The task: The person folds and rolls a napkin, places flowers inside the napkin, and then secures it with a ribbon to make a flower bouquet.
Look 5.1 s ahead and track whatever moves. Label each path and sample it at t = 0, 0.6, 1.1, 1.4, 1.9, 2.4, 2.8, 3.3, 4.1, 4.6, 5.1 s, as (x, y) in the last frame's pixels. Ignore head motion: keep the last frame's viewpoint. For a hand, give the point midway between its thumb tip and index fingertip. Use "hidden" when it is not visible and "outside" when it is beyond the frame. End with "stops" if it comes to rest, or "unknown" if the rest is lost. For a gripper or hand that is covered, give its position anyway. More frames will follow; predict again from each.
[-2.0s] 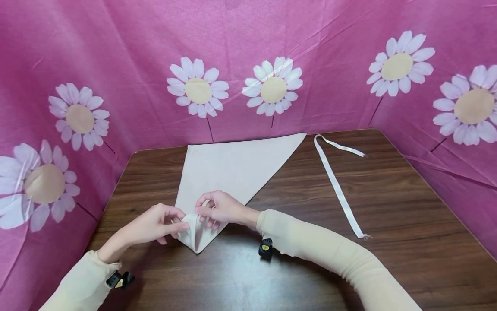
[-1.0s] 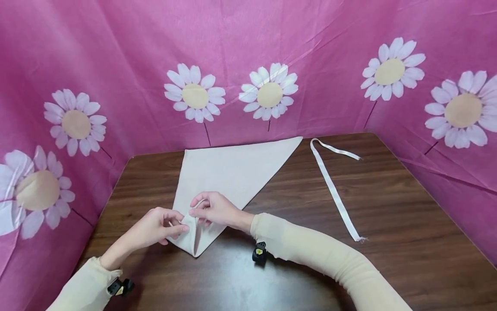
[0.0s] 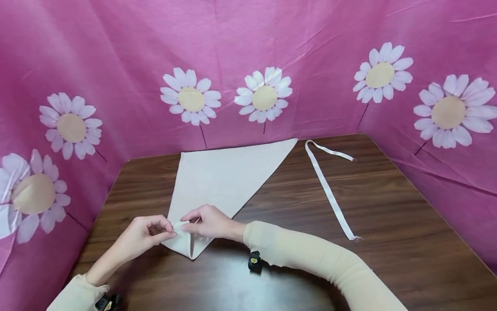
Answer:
left hand: (174, 237) (177, 231) (176, 239) (171, 260) (168, 274) (169, 269) (170, 263) (168, 272) (171, 268) (170, 267) (175, 262)
right hand: (184, 228) (184, 227) (180, 234) (174, 258) (174, 279) (178, 272) (180, 271) (181, 272) (179, 275) (180, 266) (180, 264)

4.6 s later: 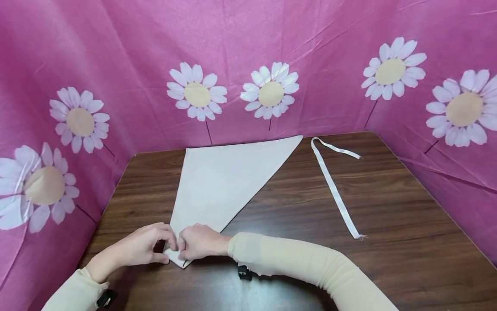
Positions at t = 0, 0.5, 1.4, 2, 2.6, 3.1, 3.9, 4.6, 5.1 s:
left hand: (174, 261) (179, 256) (183, 251) (185, 247) (188, 239) (188, 248) (187, 246) (191, 238) (191, 242)
right hand: (184, 260) (184, 259) (189, 253) (192, 248) (195, 246) (196, 244) stops

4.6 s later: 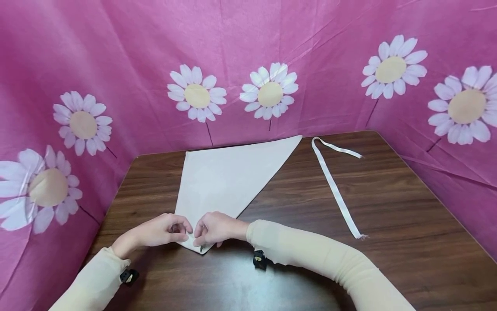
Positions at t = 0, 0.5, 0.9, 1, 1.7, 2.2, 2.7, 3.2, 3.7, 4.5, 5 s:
left hand: (191, 238) (191, 243) (190, 246) (191, 245) (197, 246) (197, 245) (198, 246) (203, 247) (208, 241) (205, 242) (207, 238)
right hand: (198, 245) (199, 246) (197, 246) (195, 248) (202, 248) (207, 245) (209, 246) (213, 255) (216, 246) (220, 241) (217, 248)

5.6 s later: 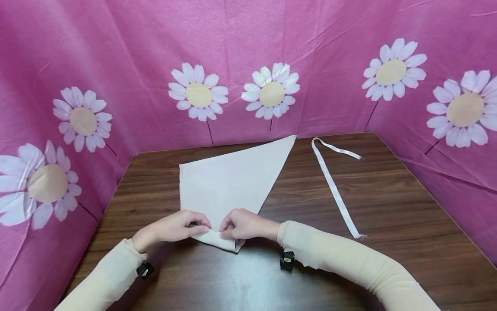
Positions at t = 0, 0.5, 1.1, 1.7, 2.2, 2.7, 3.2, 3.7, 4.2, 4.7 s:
left hand: (212, 233) (209, 232) (212, 235) (214, 242) (220, 239) (223, 232) (218, 230) (224, 239) (223, 234) (229, 233)
right hand: (225, 240) (227, 242) (225, 242) (232, 238) (231, 242) (237, 240) (240, 239) (242, 236) (245, 233) (242, 232)

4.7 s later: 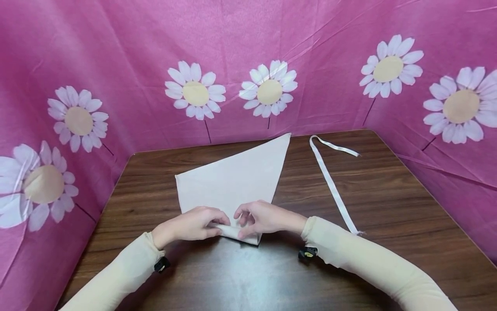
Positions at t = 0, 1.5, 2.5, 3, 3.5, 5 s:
cream cloth napkin: (231, 190) (237, 192) (243, 194) (244, 194) (244, 194) (251, 197)
left hand: (228, 232) (236, 229) (244, 236) (246, 237) (249, 234) (246, 230)
right hand: (241, 231) (256, 230) (270, 238) (271, 236) (274, 232) (288, 231)

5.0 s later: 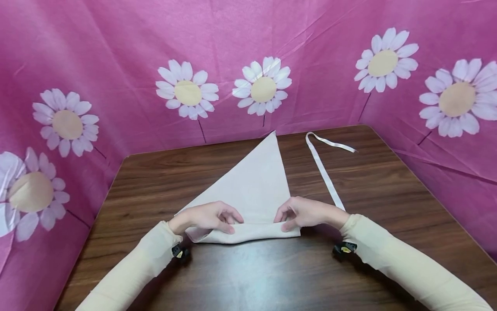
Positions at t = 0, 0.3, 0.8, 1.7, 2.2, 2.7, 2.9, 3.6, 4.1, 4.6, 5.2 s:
left hand: (242, 231) (235, 234) (234, 231) (256, 235) (254, 231) (254, 227) (256, 231) (259, 227) stops
right hand: (285, 231) (286, 230) (290, 227) (285, 234) (285, 228) (288, 221) (288, 220) (295, 219) (286, 225) (285, 219) (285, 211)

